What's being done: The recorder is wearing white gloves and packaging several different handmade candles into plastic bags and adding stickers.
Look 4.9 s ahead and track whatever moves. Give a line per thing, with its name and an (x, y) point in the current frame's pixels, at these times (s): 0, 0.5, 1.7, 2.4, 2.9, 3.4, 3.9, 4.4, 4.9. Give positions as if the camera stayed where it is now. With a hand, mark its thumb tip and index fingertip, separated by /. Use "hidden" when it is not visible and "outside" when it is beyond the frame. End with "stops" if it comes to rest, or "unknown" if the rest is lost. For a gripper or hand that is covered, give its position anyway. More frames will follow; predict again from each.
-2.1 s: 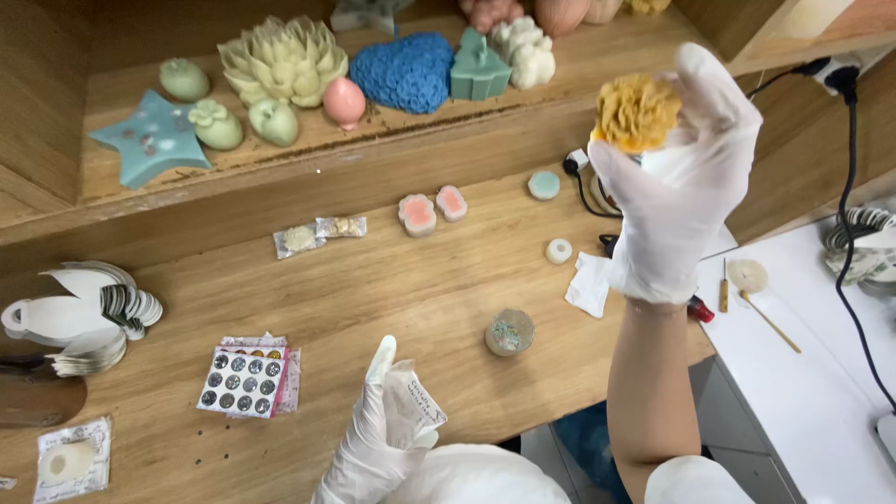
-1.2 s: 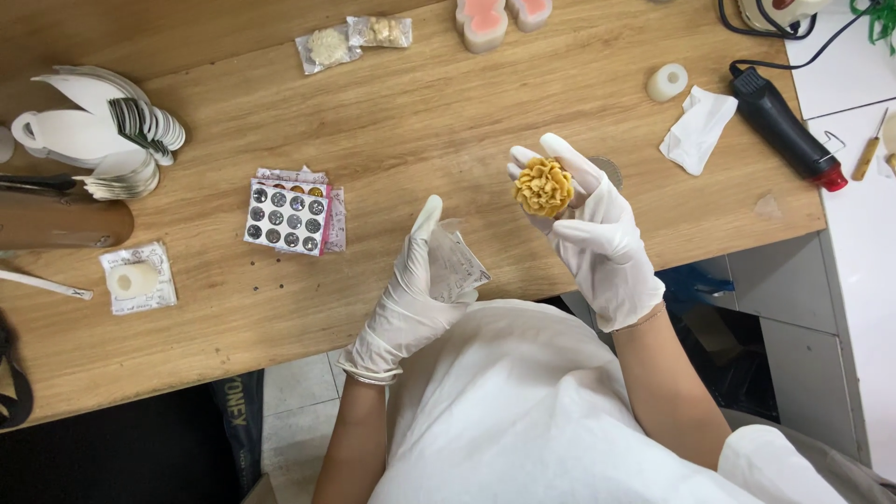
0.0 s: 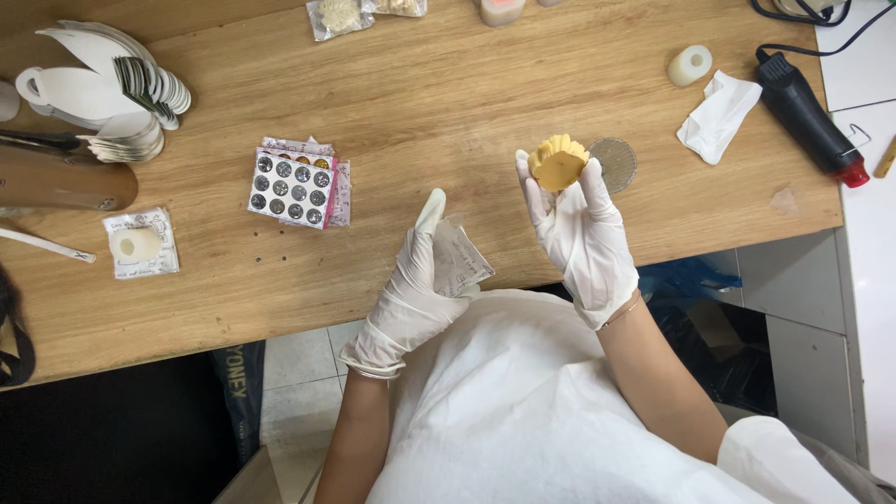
yellow flower candle: (559, 162) (561, 163) (548, 191) (536, 196) (532, 201) (528, 205) (531, 201) (525, 219) (520, 211)
right hand: (594, 160)/(552, 146) (597, 161)/(548, 141) (559, 233)/(570, 120) (575, 208)/(534, 136) (545, 198)/(532, 145) (546, 197)/(528, 157) (530, 217)/(520, 173) (511, 230)/(511, 189) (514, 219)/(522, 196)

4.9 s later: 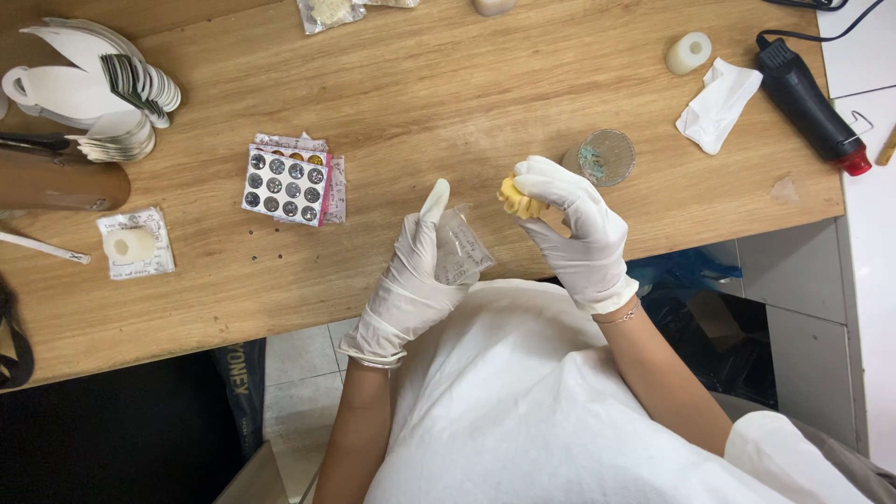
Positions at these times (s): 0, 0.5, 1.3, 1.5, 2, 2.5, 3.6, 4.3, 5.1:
yellow flower candle: (521, 199) (508, 223) (512, 219) (504, 220) (497, 226) (473, 228) (516, 225) (503, 221) (494, 228)
printed clear plastic bag: (462, 248) (472, 242) (490, 236) (489, 239) (497, 225) (487, 210) (512, 208) stops
left hand: (470, 280)/(436, 181) (482, 260)/(444, 171) (431, 216)/(433, 195) (462, 228)/(466, 212) (483, 223)/(492, 201) (474, 217)/(474, 200) (485, 203)/(495, 191) (479, 196)/(485, 186) (486, 206)/(489, 192)
right hand: (514, 206)/(523, 183) (521, 204)/(513, 200) (534, 209)/(534, 199) (529, 214)/(531, 209) (546, 211)/(532, 193) (652, 171)/(559, 169) (562, 188)/(553, 169) (590, 163)/(561, 150) (556, 185)/(549, 164)

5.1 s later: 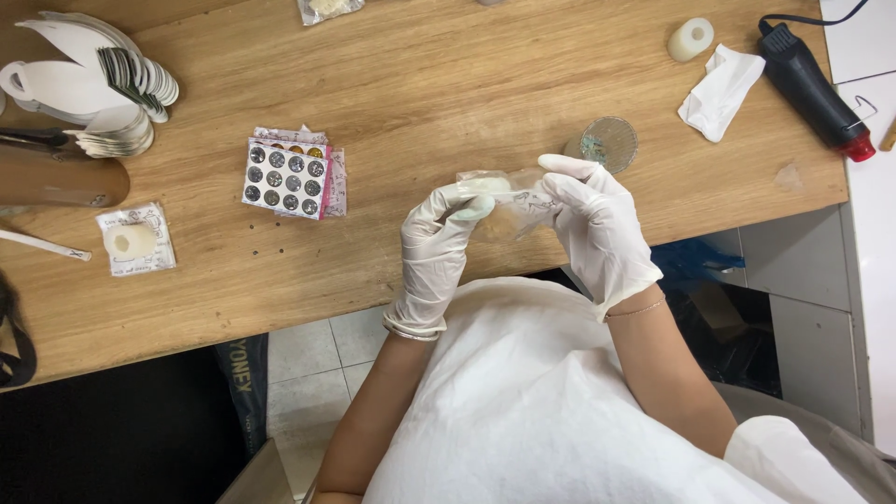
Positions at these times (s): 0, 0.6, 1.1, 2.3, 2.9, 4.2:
yellow flower candle: (493, 224) (484, 227) (499, 224) (536, 196) (534, 201) hidden
printed clear plastic bag: (510, 204) (495, 212) (503, 208) (527, 173) (520, 182) hidden
left hand: (485, 202)/(488, 188) (464, 195)/(464, 186) (486, 202)/(445, 186) (532, 209)/(487, 115) (534, 224)/(526, 157) (541, 221)/(570, 204)
right hand: (554, 180)/(547, 160) (534, 194)/(532, 179) (542, 182)/(537, 186) (566, 151)/(554, 153) (550, 159)/(541, 157) (566, 194)/(565, 148)

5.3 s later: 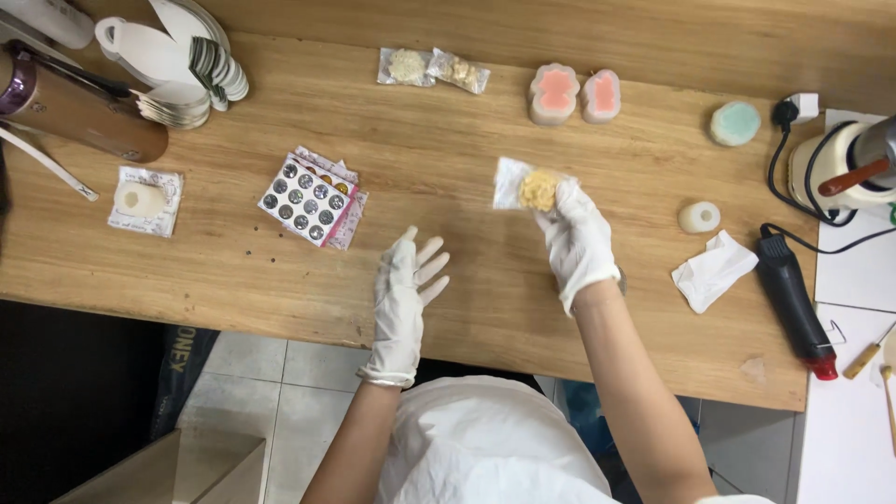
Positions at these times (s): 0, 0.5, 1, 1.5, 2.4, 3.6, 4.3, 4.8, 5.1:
yellow flower candle: (539, 190) (512, 63) hidden hidden (488, 70) stops
printed clear plastic bag: (529, 186) (506, 63) hidden hidden (488, 70) stops
large mold with pink wax: (553, 94) (553, 94) (553, 94) (553, 94) (553, 94) (604, 76) (632, 97) stops
small mold with pink wax: (601, 95) (601, 95) hidden hidden (599, 86) (679, 105) stops
left hand: (401, 247)/(414, 230) (355, 270)/(369, 262) (358, 265)/(371, 265) (361, 270)/(373, 271) (394, 336)/(405, 334) (396, 346)/(407, 342) unknown
right hand: (561, 187)/(555, 176) (535, 68)/(539, 67) (555, 74)/(566, 70) (583, 112)/(598, 95) (579, 92)/(606, 67) (594, 69)/(620, 71) (542, 142)/(560, 111) (364, 165)/(368, 158) (374, 172)/(379, 167)

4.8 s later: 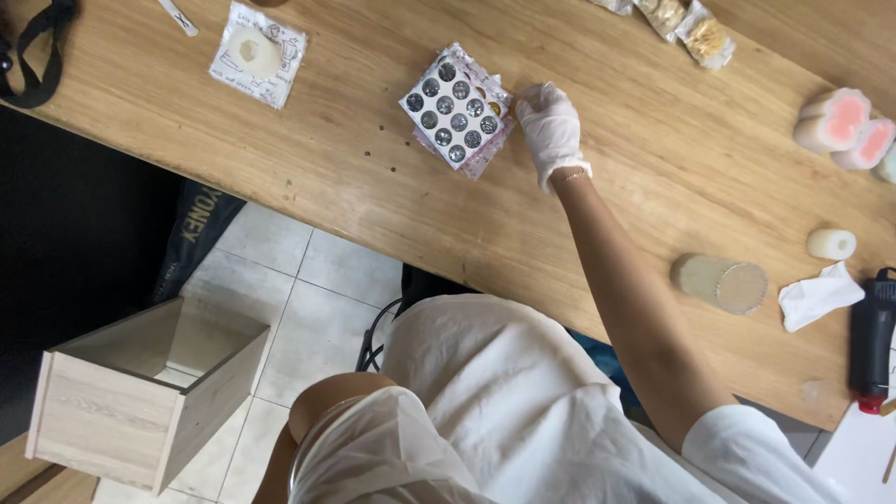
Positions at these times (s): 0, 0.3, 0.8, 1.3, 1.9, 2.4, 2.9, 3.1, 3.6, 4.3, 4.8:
printed clear plastic bag: hidden hidden (499, 96) (504, 95) (525, 77) (654, 144) (715, 300) (748, 277) (850, 341) (847, 322) (801, 342)
sheets of round stickers: (454, 109) (454, 109) (473, 112) (491, 113) (487, 115) (479, 108) stops
right hand: (519, 107)/(524, 101) (509, 117)/(515, 113) (533, 105)/(529, 109) (530, 116)/(536, 112) (565, 98)/(561, 97) (633, 213)/(659, 189) (748, 267)/(760, 247) (812, 260)/(801, 256) (882, 303)/outside (792, 341)/(800, 326) outside

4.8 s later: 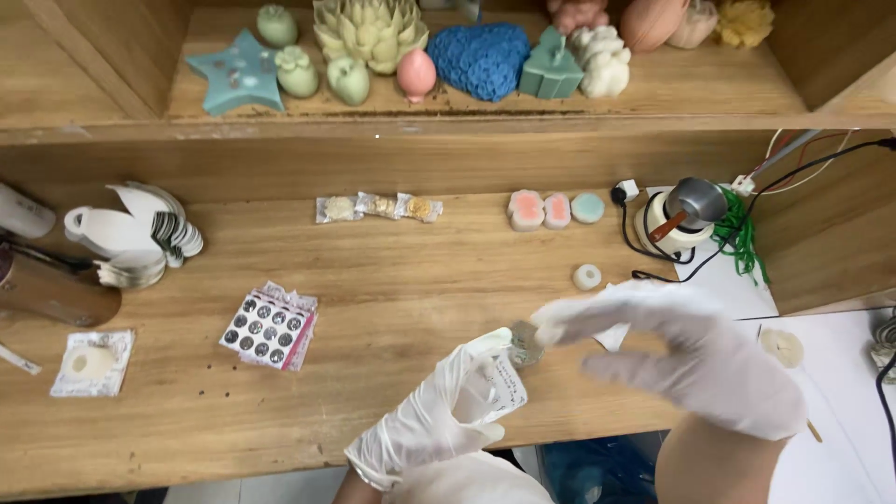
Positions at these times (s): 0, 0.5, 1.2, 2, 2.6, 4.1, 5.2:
printed clear plastic bag: (493, 388) (391, 376) (396, 379) (414, 397) stops
white sculpted candle with wick: (601, 60) (577, 49) (547, 218) (468, 295) (465, 301) (444, 315) (450, 309)
left hand: (496, 435)/(506, 340) (410, 414)/(391, 325) (408, 409)/(392, 330) (423, 432)/(409, 351) (417, 425)/(404, 349) (416, 434)/(408, 357) (409, 437)/(404, 358)
right hand: (588, 364)/(562, 314) (564, 79)/(607, 48) (522, 244)/(544, 195) (478, 301)/(460, 268) (471, 309)/(454, 271) (427, 327)/(446, 280) (462, 299)/(432, 286)

